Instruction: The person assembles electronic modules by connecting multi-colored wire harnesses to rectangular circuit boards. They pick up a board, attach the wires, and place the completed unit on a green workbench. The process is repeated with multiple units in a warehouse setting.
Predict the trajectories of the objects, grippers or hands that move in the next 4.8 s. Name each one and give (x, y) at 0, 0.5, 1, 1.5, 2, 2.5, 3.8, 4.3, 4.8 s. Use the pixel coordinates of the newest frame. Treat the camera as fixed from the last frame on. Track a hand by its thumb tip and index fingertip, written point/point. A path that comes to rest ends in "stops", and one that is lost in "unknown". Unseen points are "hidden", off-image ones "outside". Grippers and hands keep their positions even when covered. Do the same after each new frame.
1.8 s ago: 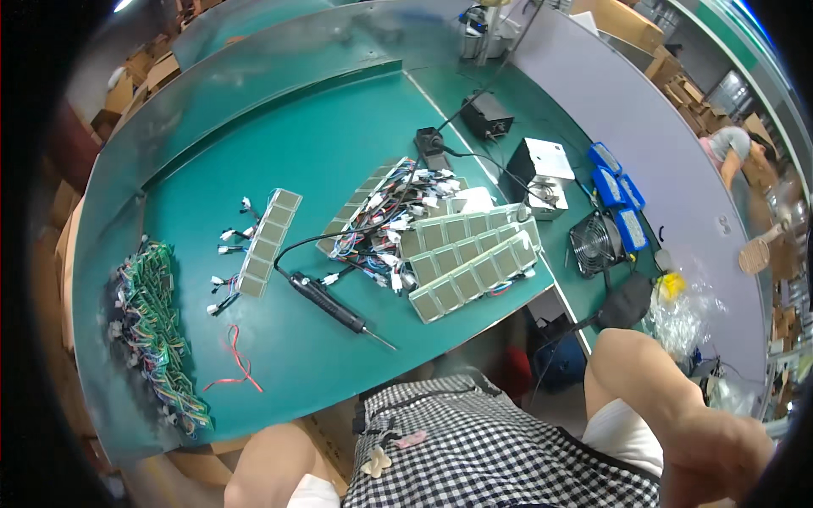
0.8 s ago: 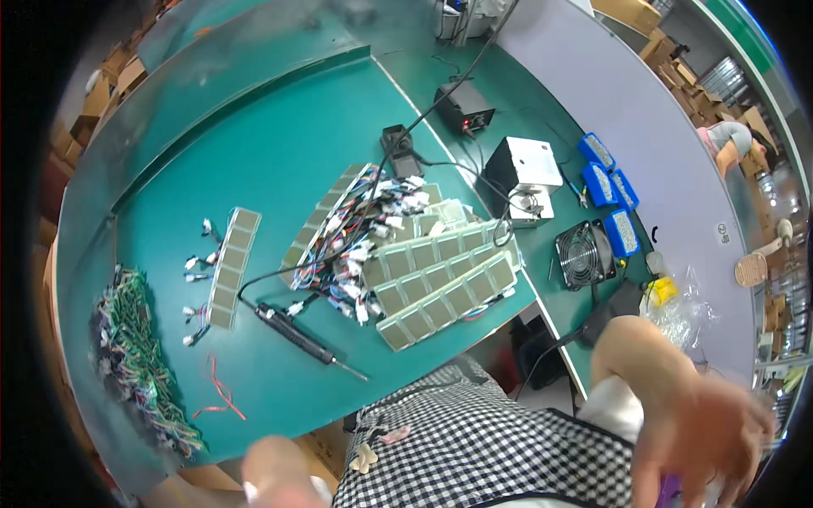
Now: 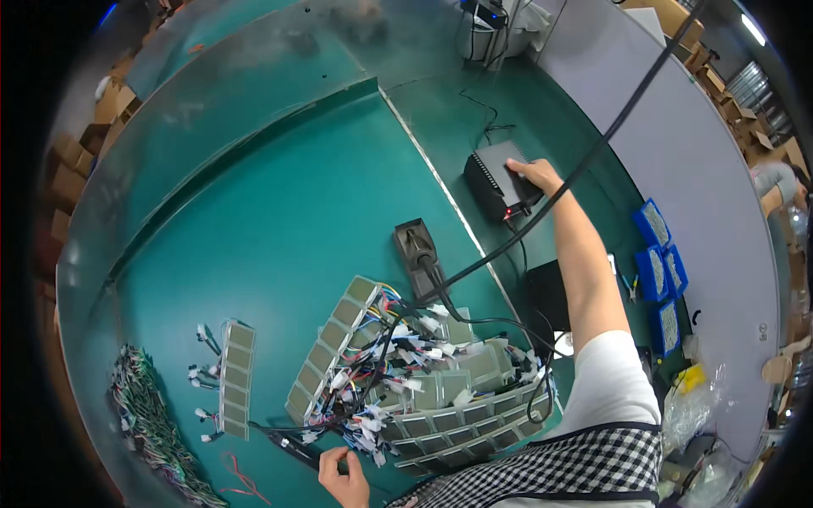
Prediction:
black soldering station box: (502, 182) (504, 180) (534, 122) stops
black stand with soldering iron: (418, 254) (418, 254) (418, 254) (423, 249) (509, 159) (539, 100) stops
strip of six LCD circuit boards with wires: (236, 378) (236, 378) (236, 378) (236, 378) (236, 378) (236, 378) (236, 378) (236, 378) (245, 363)
left hand: (351, 456)/(346, 452) (353, 453)/(350, 450) (362, 466)/(360, 463) (353, 475)/(349, 471) (367, 465)/(364, 462) (367, 460)/(364, 456) (354, 444)/(351, 441) (331, 474)/(328, 473) (251, 400)/(226, 387)
right hand: (507, 163)/(524, 177) (508, 158)/(512, 171) (517, 151)/(533, 140) (416, 248)/(434, 210) (495, 163)/(517, 149) (470, 251)/(459, 231) (511, 242)/(506, 236) (542, 277)/(534, 268) outside/(361, 490)

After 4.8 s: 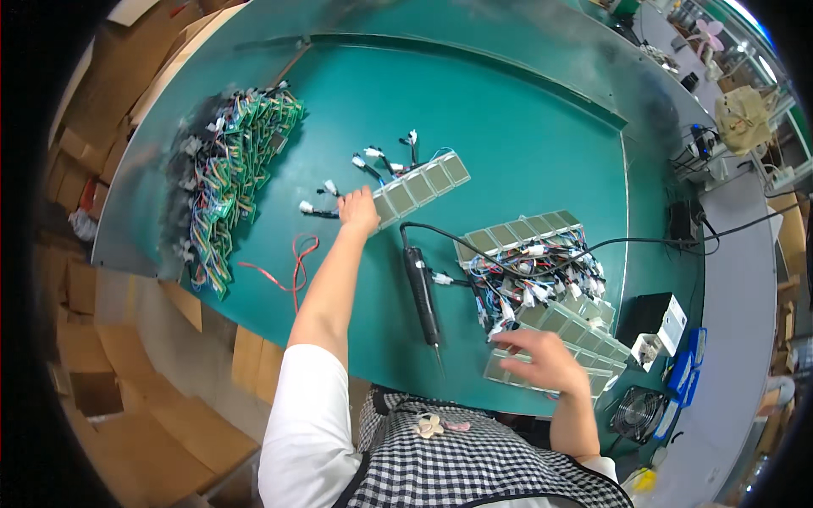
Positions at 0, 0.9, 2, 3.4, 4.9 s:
strip of six LCD circuit boards with wires: (413, 189) (360, 281) (237, 387) (293, 382) (293, 374)
red string tie: (295, 271) (295, 271) (231, 55) hidden hidden
left hand: (377, 220)/(364, 191) (377, 372)/(344, 328) (284, 391)/(283, 379) (340, 400)/(337, 376) (348, 396)/(339, 370)
right hand: (505, 364)/(500, 337) (410, 342)/(402, 323) (287, 63)/(300, 31) (383, 380)/(369, 357) (344, 371)/(333, 356)

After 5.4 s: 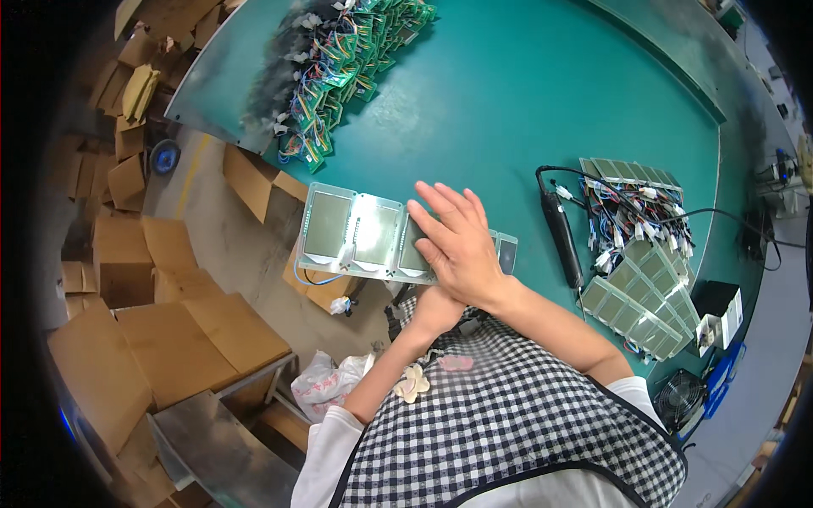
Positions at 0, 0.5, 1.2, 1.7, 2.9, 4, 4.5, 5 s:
strip of six LCD circuit boards with wires: (404, 241) (405, 246) (404, 251) (401, 257) (396, 262) (394, 266) (371, 274) (327, 297)
left hand: (472, 288)/(469, 266) (471, 286)/(467, 257) (468, 269)/(457, 252) (466, 275)/(441, 246) (464, 282)/(439, 261) (462, 284)/(435, 265) (448, 287)/(432, 271) (382, 295)/(370, 286)
right hand: (420, 244)/(411, 206) (416, 247)/(411, 218) (394, 294)/(416, 259) (397, 295)/(407, 273) (407, 294)/(405, 280) (408, 295)/(405, 282) (396, 272)/(400, 267) (555, 243)/(558, 244)

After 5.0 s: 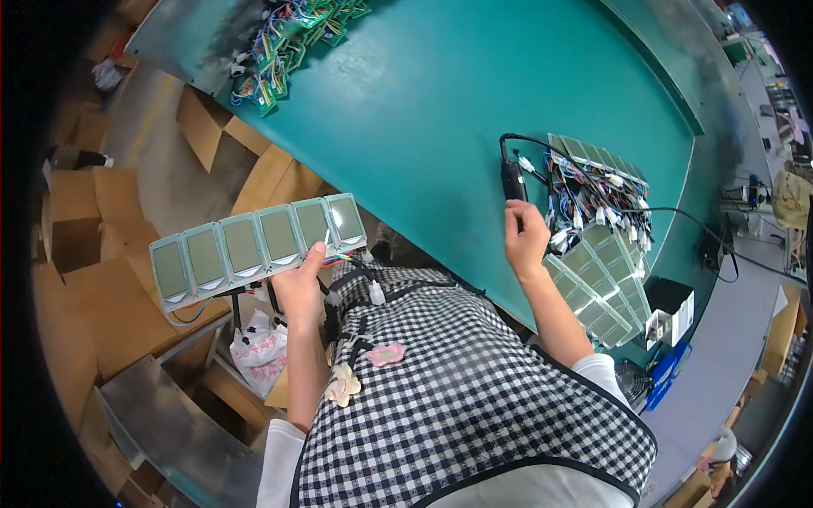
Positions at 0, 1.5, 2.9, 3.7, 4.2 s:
strip of six LCD circuit boards with wires: (260, 245) (306, 251) (320, 289) (329, 288) (331, 288)
left hand: (319, 246)/(307, 236) (315, 291)/(300, 284) (361, 294)/(351, 283) (373, 291)/(358, 280) (377, 294)/(362, 281)
right hand: (510, 211)/(513, 212) (334, 230)/(338, 222) (330, 320)/(319, 300) (329, 315)/(326, 303) (331, 324)/(327, 304)

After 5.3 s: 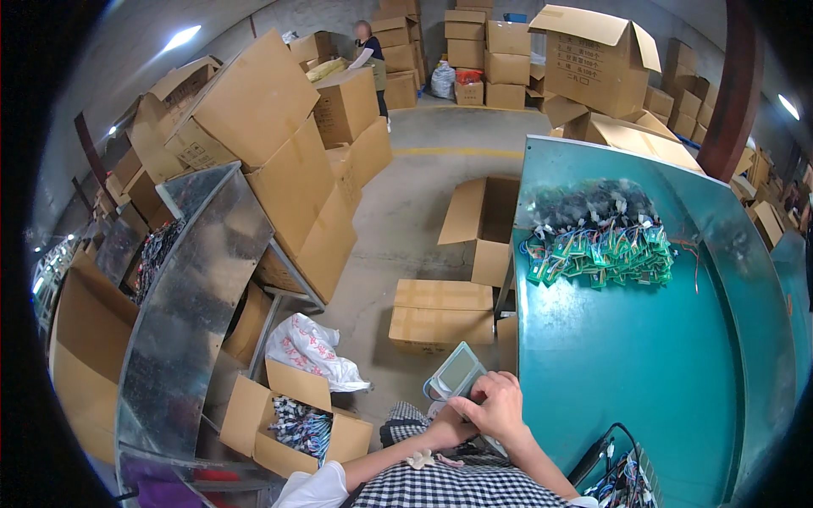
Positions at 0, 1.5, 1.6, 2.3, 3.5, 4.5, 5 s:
left hand: (483, 425)/(482, 402) (474, 414)/(471, 403) stops
right hand: (453, 402)/(478, 400) (563, 314)/(635, 239) (565, 312)/(636, 236) (574, 430)/(593, 390) (451, 400)/(469, 392) stops

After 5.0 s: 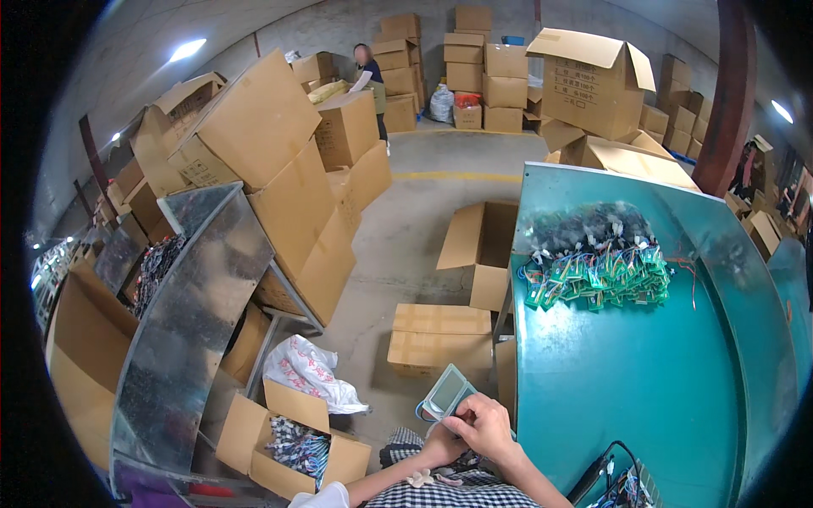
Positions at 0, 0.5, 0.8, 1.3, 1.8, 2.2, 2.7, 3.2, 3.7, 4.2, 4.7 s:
strip of six LCD circuit boards with wires: (462, 409) (463, 408) (461, 408) (462, 414) (444, 409) (452, 399) (456, 409) (466, 418) (466, 419) (468, 413) (471, 408)
left hand: (473, 438)/(473, 420) (475, 437)/(473, 418) (474, 438)/(472, 422) (478, 440)/(475, 417) (442, 421)/(438, 414) (459, 419)/(451, 414) (476, 418)/(465, 397) (483, 430)/(474, 411) (483, 432)/(475, 413) (475, 430)/(474, 420) (478, 425)/(476, 416)
right hand: (448, 420)/(463, 416) (454, 417)/(464, 414) (451, 419)/(464, 415) (458, 415)/(467, 410) (592, 430)/(593, 431) (540, 448)/(549, 440) (417, 388)/(439, 374) (434, 386)/(445, 381) (430, 394)/(446, 387) (679, 318)/(701, 309) (779, 368)/(782, 394)

